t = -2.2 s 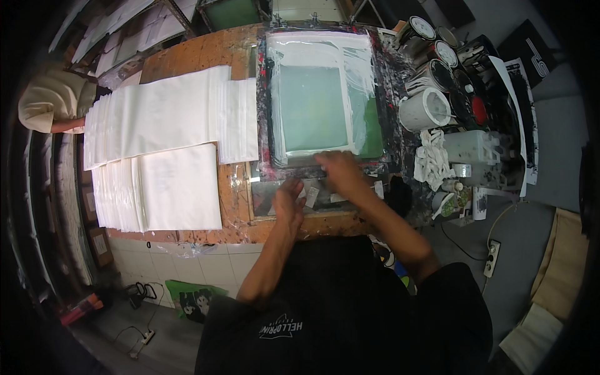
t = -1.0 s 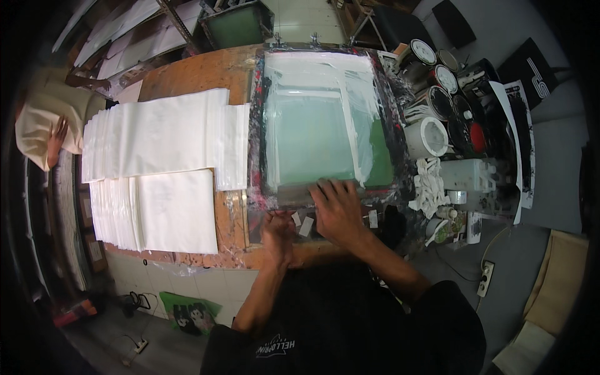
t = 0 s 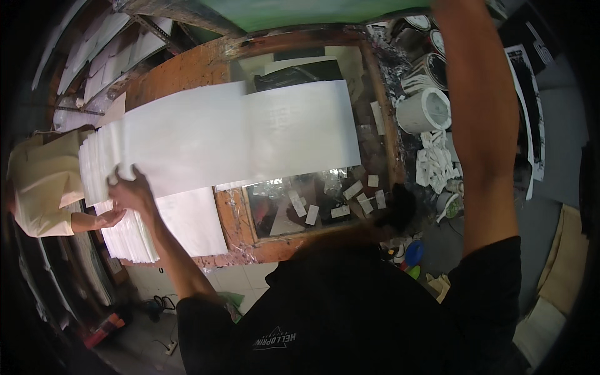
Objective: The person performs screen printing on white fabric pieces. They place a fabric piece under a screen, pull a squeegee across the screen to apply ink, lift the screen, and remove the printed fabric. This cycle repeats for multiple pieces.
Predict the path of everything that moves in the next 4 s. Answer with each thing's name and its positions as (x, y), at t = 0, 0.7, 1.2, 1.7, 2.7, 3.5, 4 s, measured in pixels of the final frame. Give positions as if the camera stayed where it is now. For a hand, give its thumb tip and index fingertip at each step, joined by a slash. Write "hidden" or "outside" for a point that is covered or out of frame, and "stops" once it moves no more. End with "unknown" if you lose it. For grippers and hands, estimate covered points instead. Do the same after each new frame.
screen printing frame with green mesh: (314, 9) (288, 14) (276, 11) (266, 8) (315, 108) stops
wooden squeegee: hidden hidden hidden hidden (316, 165) (299, 73) (304, 48)
white fabric piece: (183, 138) (158, 181) (158, 181) hidden hidden hidden hidden
white fabric piece: (300, 128) (298, 134) (301, 126) (297, 131) (234, 141) stops
left hand: (139, 161)/(130, 161) (355, 139)/(347, 135) (337, 159)/(332, 139) (336, 165)/(335, 146) (287, 196)/(294, 191) (292, 206)/(291, 204) (292, 211)/(290, 203)

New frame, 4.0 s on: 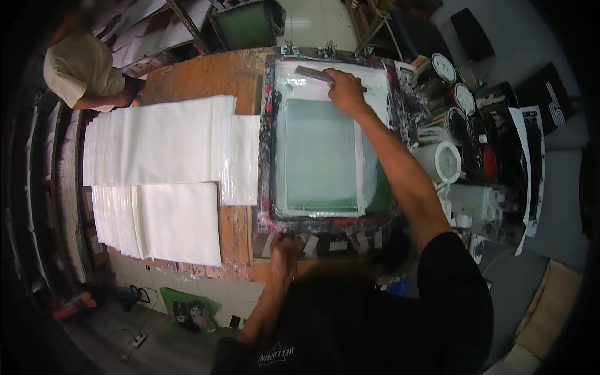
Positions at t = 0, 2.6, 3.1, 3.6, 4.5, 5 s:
screen printing frame with green mesh: (330, 141) hidden hidden (326, 41) (330, 140) (330, 140)
wooden squeegee: (329, 79) hidden hidden hidden (317, 206) (319, 150)
white fabric piece: hidden (292, 157) (303, 159) (304, 160) (245, 160) (245, 160)
left hand: (291, 238)/(290, 230) (346, 174)/(339, 172) (341, 197)/(335, 173) (344, 199)/(335, 174) (286, 223)/(291, 218) (285, 230)/(286, 223)

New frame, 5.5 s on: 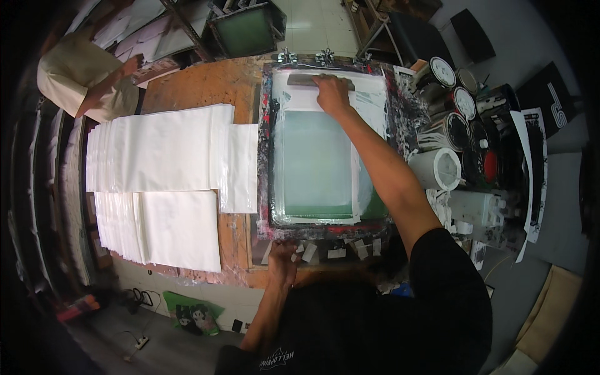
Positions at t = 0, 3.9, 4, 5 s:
screen printing frame with green mesh: (328, 147) hidden (325, 51) (329, 148)
wooden squeegee: (320, 82) hidden hidden (318, 217)
white fabric piece: hidden (303, 168) (302, 168) (243, 168)
left hand: (284, 243)/(285, 237) (347, 204)/(335, 178) (347, 204)/(335, 178) (283, 233)/(289, 228)

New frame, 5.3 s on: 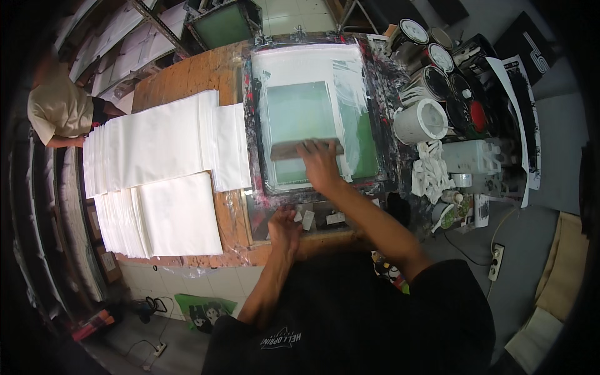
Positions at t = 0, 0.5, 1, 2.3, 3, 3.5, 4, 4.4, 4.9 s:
screen printing frame with green mesh: (314, 115) (314, 115) (314, 115) (302, 21) (293, 31) (269, 10) (293, 17) (310, 23) (314, 117)
wooden squeegee: (307, 149) (298, 56) (307, 129) hidden hidden hidden hidden hidden (312, 171)
white fabric piece: (233, 147) (233, 147) (233, 147) (158, 151) (94, 160) (94, 160) hidden hidden hidden
white fabric piece: hidden hidden hidden (283, 135) (285, 143) (300, 133) (295, 137) (291, 138) (229, 147)
left hand: (286, 211)/(282, 205) (281, 215)/(283, 210) (282, 220)/(280, 211) (160, 142)/(148, 139) (328, 142)/(320, 140) (332, 163)/(320, 138) (339, 168)/(324, 143) (335, 169)/(317, 144) (281, 201)/(287, 197)
right hand: (311, 157)/(300, 145) (301, 67)/(289, 59) (321, 136)/(310, 126) outside outside outside unknown

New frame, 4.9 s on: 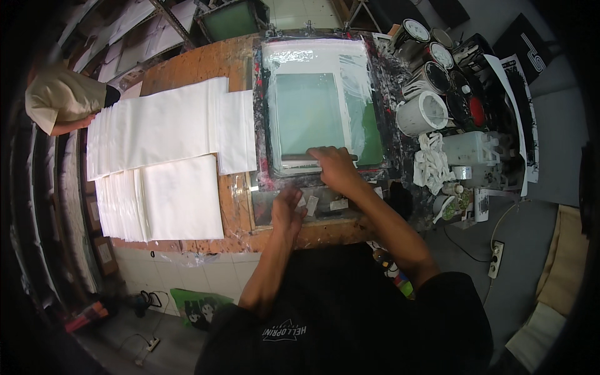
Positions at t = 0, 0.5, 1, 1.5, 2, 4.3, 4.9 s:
screen printing frame with green mesh: (321, 107) (321, 107) (321, 107) (321, 107) (324, 90) hidden hidden
wooden squeegee: (318, 157) (314, 152) (303, 68) (310, 69) (319, 130) hidden hidden
left hand: (286, 186)/(292, 184) (288, 195)/(291, 190) (285, 199)/(286, 196) (287, 202)/(287, 197) (276, 179)/(274, 169) (351, 146)/(345, 128) unknown
right hand: (324, 169)/(311, 153) (319, 162)/(308, 148) (307, 74)/(296, 68) (317, 74)/(308, 64) (315, 138)/(330, 127) unknown

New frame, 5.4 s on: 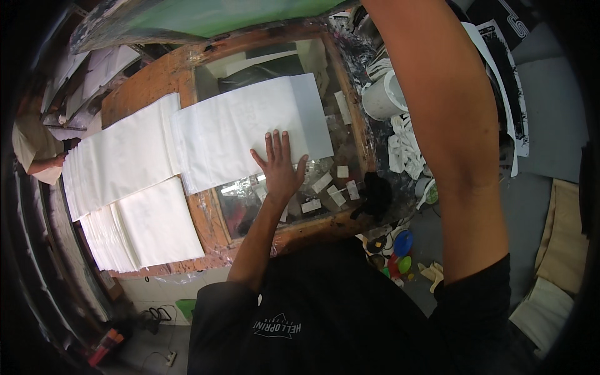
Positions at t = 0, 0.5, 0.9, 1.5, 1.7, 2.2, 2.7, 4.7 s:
wooden squeegee: hidden (273, 148) (280, 171) (264, 92) (257, 61) (259, 65) (267, 149) hidden
white fabric piece: (257, 131) (193, 148) stops
left hand: (305, 157)/(284, 133) (245, 205)/(236, 179) (252, 197)/(256, 193) (259, 205)/(257, 201) (254, 208)/(258, 204) (253, 214)/(253, 205) (225, 205)/(220, 190) (289, 135)/(281, 135)

